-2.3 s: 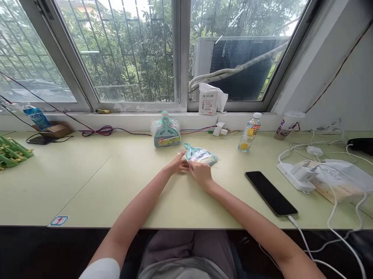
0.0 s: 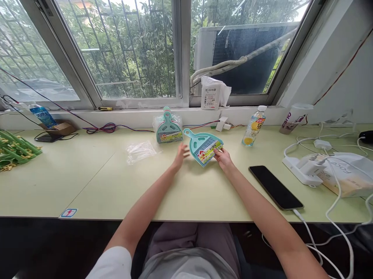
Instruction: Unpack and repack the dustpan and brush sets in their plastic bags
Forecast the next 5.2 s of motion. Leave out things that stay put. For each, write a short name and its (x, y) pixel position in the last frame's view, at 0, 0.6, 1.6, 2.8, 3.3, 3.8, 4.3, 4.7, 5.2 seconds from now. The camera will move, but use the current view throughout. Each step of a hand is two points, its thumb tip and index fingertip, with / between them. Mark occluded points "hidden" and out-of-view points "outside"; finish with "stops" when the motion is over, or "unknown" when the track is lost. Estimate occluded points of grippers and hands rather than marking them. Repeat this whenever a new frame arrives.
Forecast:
teal dustpan: (203, 146) (195, 156) (189, 158) (207, 164) stops
teal hand brush with blue bristles: (202, 145) (194, 154) (220, 154) (206, 163) stops
colorful label card: (209, 151) (221, 150) hidden (228, 151) stops
left hand: (183, 146)/(181, 141) (184, 148)/(186, 149) (178, 148)/(181, 151) (196, 160)/(195, 166) (188, 158)/(192, 152) (190, 158)/(193, 158) (190, 158)/(192, 158) (191, 158)/(194, 160) (192, 156)/(195, 152)
right hand: (212, 148)/(215, 147) (226, 143)/(218, 149) (220, 144)/(217, 151) (204, 158)/(205, 158) (200, 158)/(201, 159) stops

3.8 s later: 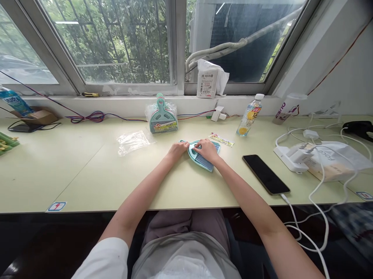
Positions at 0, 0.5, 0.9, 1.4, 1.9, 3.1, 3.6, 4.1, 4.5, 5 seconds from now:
teal dustpan: (202, 155) (203, 154) (203, 156) (202, 155) (195, 144) (186, 139) (185, 140) (191, 141) (191, 138) (194, 135)
teal hand brush with blue bristles: (201, 155) (201, 154) (202, 156) (201, 155) (194, 142) (186, 138) (185, 139) (189, 140) (189, 137) (193, 134)
colorful label card: (222, 140) (222, 140) (222, 140) (222, 140) (222, 140) hidden (214, 138) (195, 145) (192, 142) (196, 140)
left hand: (184, 149)/(187, 148) (184, 148)/(187, 149) (186, 149)/(189, 150) (187, 146)/(190, 143) (190, 142)/(188, 139) (179, 139)/(177, 137) (180, 139)/(177, 137) (190, 144)/(184, 137) (188, 145)/(181, 133) (182, 136)/(181, 131)
right hand: (194, 148)/(195, 149) (193, 148)/(195, 150) (195, 149)/(196, 151) (195, 149)/(197, 149) (208, 137)/(210, 135) unknown

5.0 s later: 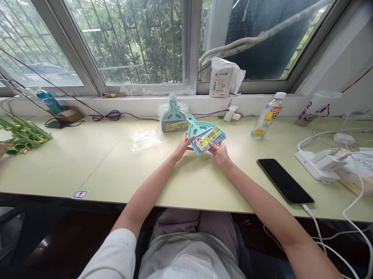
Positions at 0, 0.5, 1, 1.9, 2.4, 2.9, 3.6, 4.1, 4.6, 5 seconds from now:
teal dustpan: (205, 135) (208, 136) (202, 133) (199, 141) (198, 141) (206, 139) (213, 129) (206, 134) (209, 131) (209, 131)
teal hand brush with blue bristles: (203, 133) (206, 133) (201, 131) (198, 139) (196, 140) (205, 136) (212, 127) (204, 132) (208, 129) (208, 129)
colorful label card: (207, 139) (211, 139) (206, 137) (204, 143) (202, 142) (210, 141) (218, 134) (211, 138) (214, 135) (215, 135)
clear plastic bag: (147, 140) (139, 140) (166, 123) (176, 125) (176, 125) (177, 126) (177, 121) (185, 118) (195, 120) (203, 123)
left hand: (193, 135)/(192, 130) (150, 141)/(151, 137) (170, 137)/(176, 125) (177, 140)/(188, 127) (177, 139)/(186, 125) (181, 142)/(193, 128) (182, 134)/(164, 124) (187, 132)/(180, 125) (193, 142)/(197, 131) (201, 142)/(207, 141)
right hand: (209, 141)/(212, 138) (212, 141)/(215, 139) (209, 139)/(212, 135) (205, 143)/(208, 139) (204, 145)/(207, 140) (210, 143)/(214, 141) (217, 137)/(222, 134) (212, 139)/(215, 136) stops

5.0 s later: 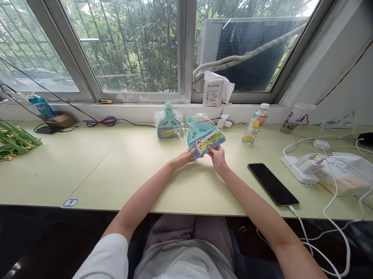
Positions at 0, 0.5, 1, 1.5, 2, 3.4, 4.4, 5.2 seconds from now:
teal dustpan: (203, 138) (203, 139) (203, 138) (199, 141) (195, 147) (191, 150) (199, 137) (201, 135)
teal hand brush with blue bristles: (202, 136) (202, 136) (202, 136) (197, 139) (194, 145) (190, 147) (199, 135) (200, 133)
colorful label card: (209, 142) (207, 143) (208, 143) (203, 146) (199, 152) (197, 151) (203, 140) (203, 140)
clear plastic bag: (197, 130) (198, 131) (199, 130) (189, 136) (184, 141) (179, 147) (194, 133) (197, 132)
left hand: (196, 148)/(201, 148) (198, 149)/(191, 142) (197, 147)/(184, 133) (192, 149)/(195, 143) (190, 148)/(189, 150) (192, 153)/(197, 141) (193, 142)/(196, 131) (193, 138)/(194, 139)
right hand: (207, 145)/(210, 143) (205, 146)/(209, 144) (207, 145)/(210, 143) (201, 147)/(205, 146) (197, 150)/(201, 148) (194, 153)/(198, 150) (201, 141)/(205, 141) (202, 139)/(206, 140)

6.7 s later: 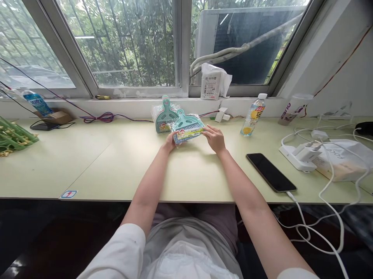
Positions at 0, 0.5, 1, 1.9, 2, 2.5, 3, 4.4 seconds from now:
teal dustpan: (187, 127) (192, 132) (192, 135) (190, 129) (187, 129) (169, 123) stops
teal hand brush with blue bristles: (186, 126) (191, 130) (191, 133) (190, 127) (187, 127) (169, 121) stops
colorful label card: (189, 133) (194, 140) (194, 141) (190, 136) (187, 136) (171, 131) stops
clear plastic bag: (187, 127) (192, 134) (192, 136) (190, 130) (187, 130) (169, 124) stops
left hand: (179, 132)/(182, 131) (186, 137)/(185, 132) (169, 127)/(170, 126) (181, 148)/(179, 130) (180, 143)/(176, 129) (161, 133)/(158, 125) (161, 131)/(153, 123) (173, 141)/(175, 143)
right hand: (204, 133)/(201, 134) (207, 132)/(206, 132) (203, 137)/(205, 134) (200, 134)/(204, 132) (197, 134)/(201, 132) (183, 130)/(183, 126) (181, 128)/(187, 125) (188, 139)/(188, 145)

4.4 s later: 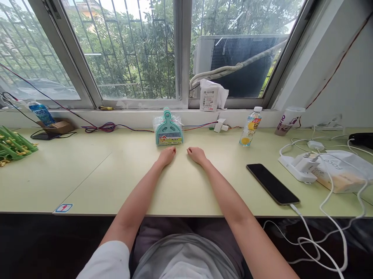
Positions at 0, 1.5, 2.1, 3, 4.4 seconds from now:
teal dustpan: (169, 133) (182, 144) (192, 148) (204, 143) (196, 157)
teal hand brush with blue bristles: (169, 131) (181, 142) (191, 147) (203, 141) (195, 155)
colorful label card: (170, 140) (184, 150) (197, 154) (209, 148) (240, 151)
clear plastic bag: (169, 133) (182, 147) (191, 148) (131, 137) (132, 150)
left hand: (174, 151)/(176, 153) (176, 145)/(176, 145) (180, 146)/(183, 151) (131, 147)/(134, 145) (186, 147)/(189, 151)
right hand: (188, 149)/(189, 155) (194, 150)/(195, 155) (200, 149)/(203, 146) (214, 144)/(217, 143) (210, 142)/(207, 148)

